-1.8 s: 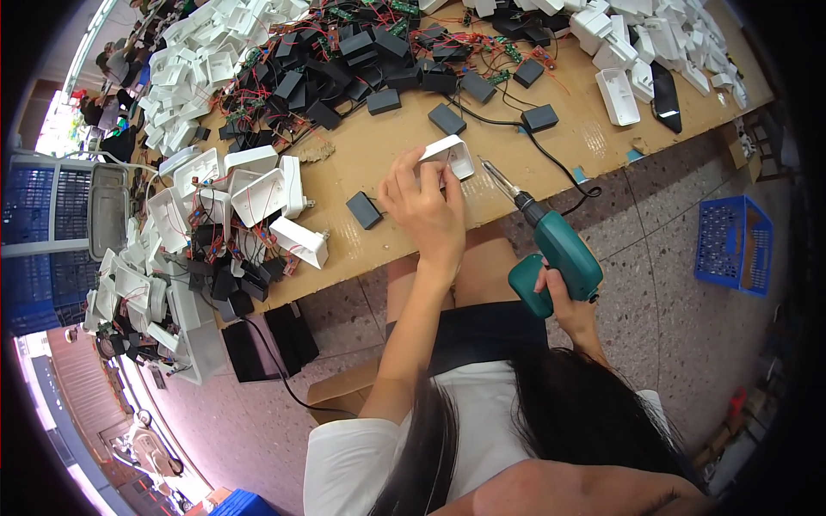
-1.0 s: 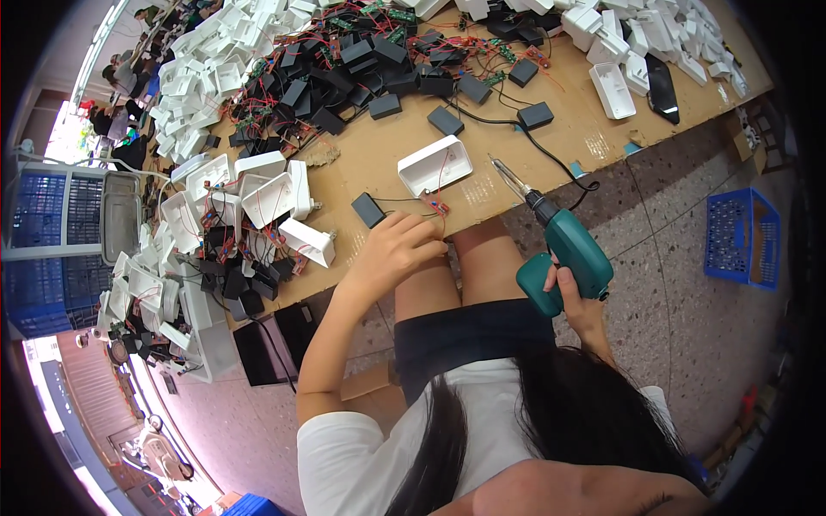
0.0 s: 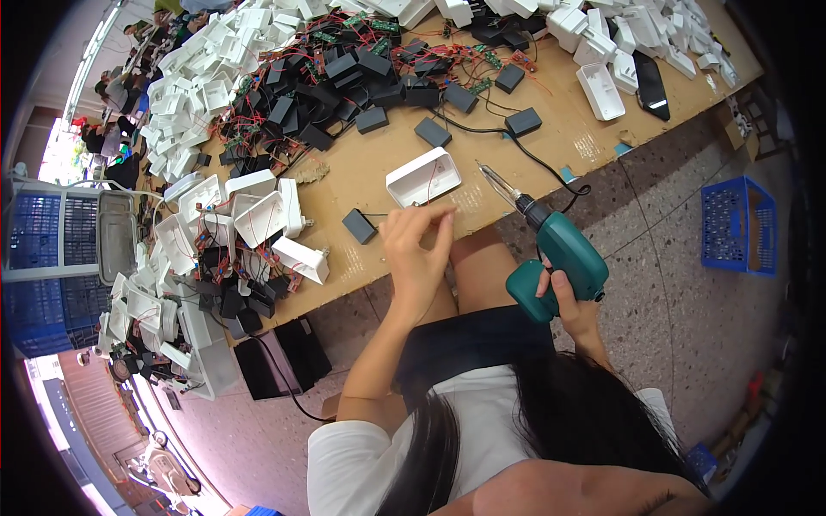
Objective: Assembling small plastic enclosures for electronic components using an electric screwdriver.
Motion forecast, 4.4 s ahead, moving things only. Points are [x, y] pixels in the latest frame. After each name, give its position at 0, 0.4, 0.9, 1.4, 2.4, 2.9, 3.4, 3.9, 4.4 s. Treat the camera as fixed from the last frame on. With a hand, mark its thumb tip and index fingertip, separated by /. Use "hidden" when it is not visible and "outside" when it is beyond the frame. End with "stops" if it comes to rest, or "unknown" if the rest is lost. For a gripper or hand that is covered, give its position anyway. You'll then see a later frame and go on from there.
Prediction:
green soldering gun: [567, 252] [538, 245] [503, 225] [489, 222] [471, 235] [474, 240] [477, 245] [551, 264] [600, 292]
white plastic enclosure: [422, 177] [422, 172] [416, 167] [411, 169] [404, 173] [406, 176] [407, 178] [409, 181] [405, 195]
left hand: [450, 217]/[449, 210] [427, 185]/[421, 180] [416, 174]/[407, 173] [406, 178]/[399, 175] [395, 185]/[390, 183] unknown
right hand: [550, 270]/[544, 257] [523, 267]/[528, 256] [487, 244]/[497, 236] [474, 240]/[482, 229] [456, 254]/[470, 247] unknown

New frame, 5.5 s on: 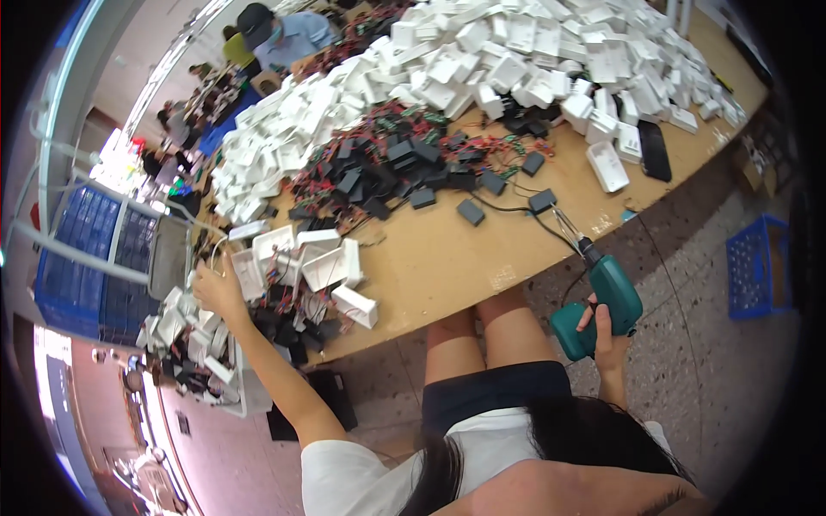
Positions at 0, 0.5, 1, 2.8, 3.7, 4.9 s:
green soldering gun: [612, 293] [687, 279] [668, 271] [636, 287] [514, 271] [486, 267]
white plastic enclosure: [607, 166] [627, 149] [526, 200] [483, 242] [451, 229] [444, 234]
black module with wired circuit board: hidden hidden hidden [362, 251] [398, 291] [398, 291]
left hand: [228, 253]/[208, 257] [625, 151]/[604, 145] [503, 202]/[503, 192] [372, 202]/[375, 198] [452, 236]/[447, 237] [438, 237]/[434, 239]
right hand: [599, 304]/[591, 295] [676, 285]/[670, 270] [660, 278]/[651, 262] [627, 298]/[616, 282] [505, 285]/[511, 274] [476, 279]/[485, 272]

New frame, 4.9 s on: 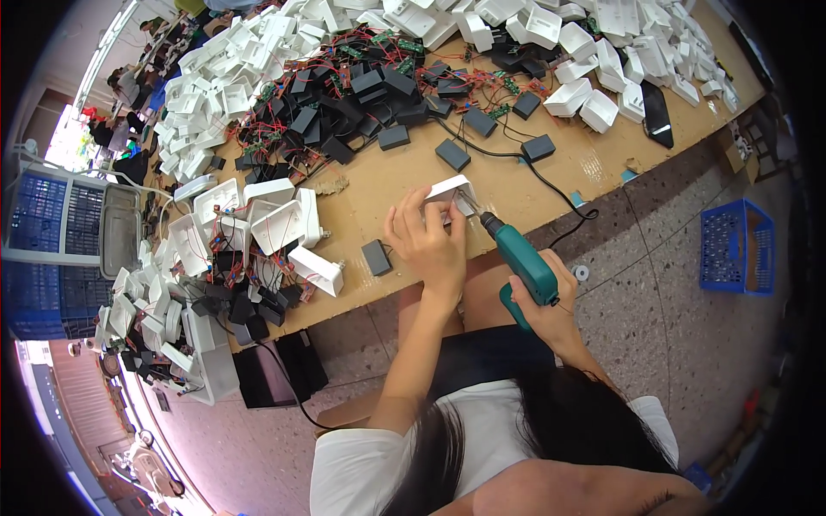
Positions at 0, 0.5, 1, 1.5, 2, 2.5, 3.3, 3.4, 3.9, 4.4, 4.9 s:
green soldering gun: [524, 262] [517, 266] [516, 270] [523, 279] [560, 302] [572, 317] [583, 318] [585, 315] [580, 278] [549, 269] [542, 258]
left hand: [450, 207]/[445, 212] [442, 209]/[437, 215] [439, 213]/[434, 218] [436, 217]/[430, 221] [443, 228]/[436, 231] [380, 255]/[375, 258] [415, 257]/[406, 257] [428, 257]/[420, 258] [481, 262]/[480, 259] [478, 274]/[475, 269] [461, 256]/[461, 252]
right hand: [509, 278]/[522, 269] [505, 280]/[514, 274] [497, 289]/[511, 281] [505, 297]/[515, 286] [539, 319]/[540, 313] [550, 334]/[552, 325] [561, 334]/[562, 328] [562, 331]/[562, 326] [534, 295]/[535, 269] [503, 281]/[524, 265] [496, 263]/[511, 253]

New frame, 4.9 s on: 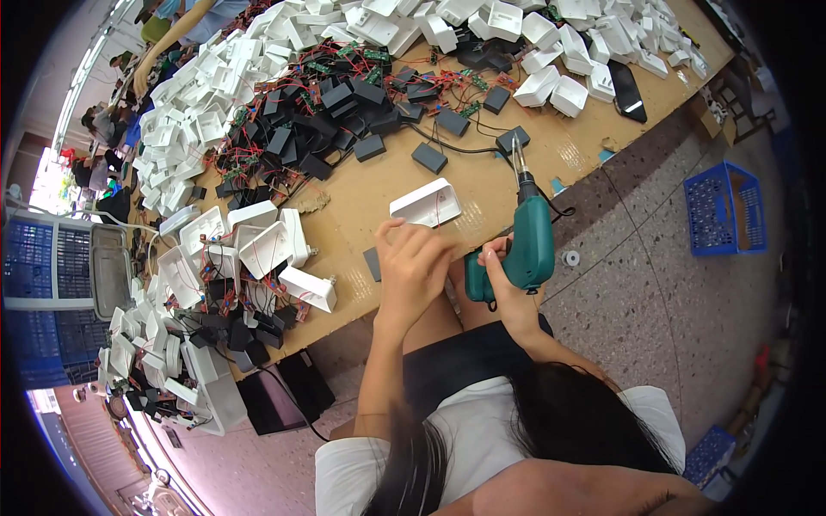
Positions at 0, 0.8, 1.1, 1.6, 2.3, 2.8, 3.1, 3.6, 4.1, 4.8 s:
green soldering gun: [530, 240] [558, 273] [577, 270] [583, 273] [568, 277] [543, 287] [530, 274] [527, 269] [501, 258] [482, 254]
white plastic enclosure: [425, 205] [425, 205] [425, 205] [425, 205] [434, 202] [431, 194] stops
left hand: [451, 249]/[449, 245] [440, 226]/[433, 224] [432, 227]/[427, 224] [455, 230]/[453, 230] [452, 211]/[448, 217] [436, 213]/[429, 214] [437, 210]/[432, 206] [433, 205]/[428, 205] [424, 210]/[419, 216] [410, 212]/[406, 217]
right hand: [486, 251]/[500, 240] [537, 293]/[537, 287] [554, 290]/[552, 285] [561, 294]/[558, 288] [546, 293]/[546, 278] [521, 307]/[519, 297] [512, 290]/[512, 282] [507, 287]/[507, 274] [484, 274]/[489, 266] [465, 273]/[473, 263]

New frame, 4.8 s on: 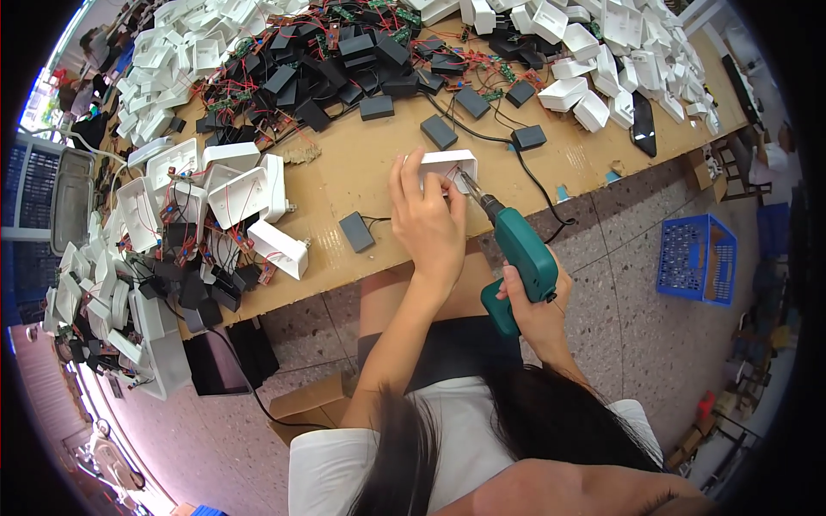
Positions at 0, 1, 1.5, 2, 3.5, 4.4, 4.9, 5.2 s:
green soldering gun: [524, 252] [517, 260] [511, 262] [508, 264] [544, 278] [651, 340] [667, 366] [691, 344]
white plastic enclosure: [447, 172] [441, 174] [439, 175] [437, 177] [438, 179] [475, 203] [74, 252] [63, 261]
left hand: [446, 185]/[442, 189] [437, 190]/[430, 193] [434, 192]/[428, 194] [433, 194]/[426, 197] [433, 194]/[427, 196] [486, 238]/[465, 194] [78, 296]/[57, 275] [67, 274]/[39, 280]
right hand: [501, 269]/[511, 260] [493, 278]/[503, 267] [488, 280]/[499, 271] [487, 281]/[497, 274] [511, 300]/[513, 286] [634, 355]/[624, 324] [654, 384]/[644, 344] [681, 362]/[669, 330]

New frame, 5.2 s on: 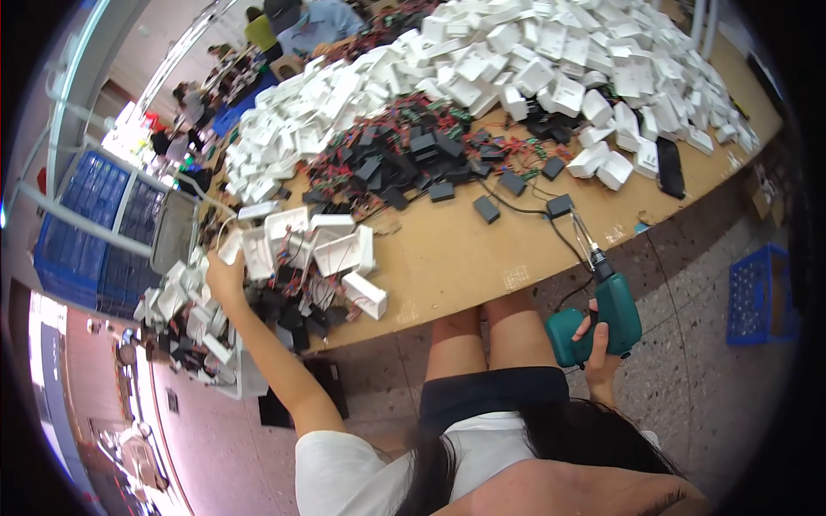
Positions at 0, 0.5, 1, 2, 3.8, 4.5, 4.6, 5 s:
green soldering gun: [614, 311] [685, 300] [689, 313] [640, 301] [628, 303] [638, 288] [637, 289] [630, 299]
white plastic enclosure: [587, 160] [597, 157] [595, 179] [481, 248] stops
left hand: [239, 252]/[210, 251] [617, 156]/[617, 144] [620, 157]/[628, 156] [406, 109]/[399, 116] [361, 131]/[376, 128] [414, 111]/[410, 116] [397, 111]/[395, 114] [407, 228]/[410, 212]
right hand: [601, 323]/[592, 302] [674, 305]/[667, 285] [680, 319]/[675, 295] [628, 310]/[620, 287] [607, 314]/[602, 297] [619, 299]/[613, 284] [617, 300]/[611, 285] [607, 314]/[604, 296]

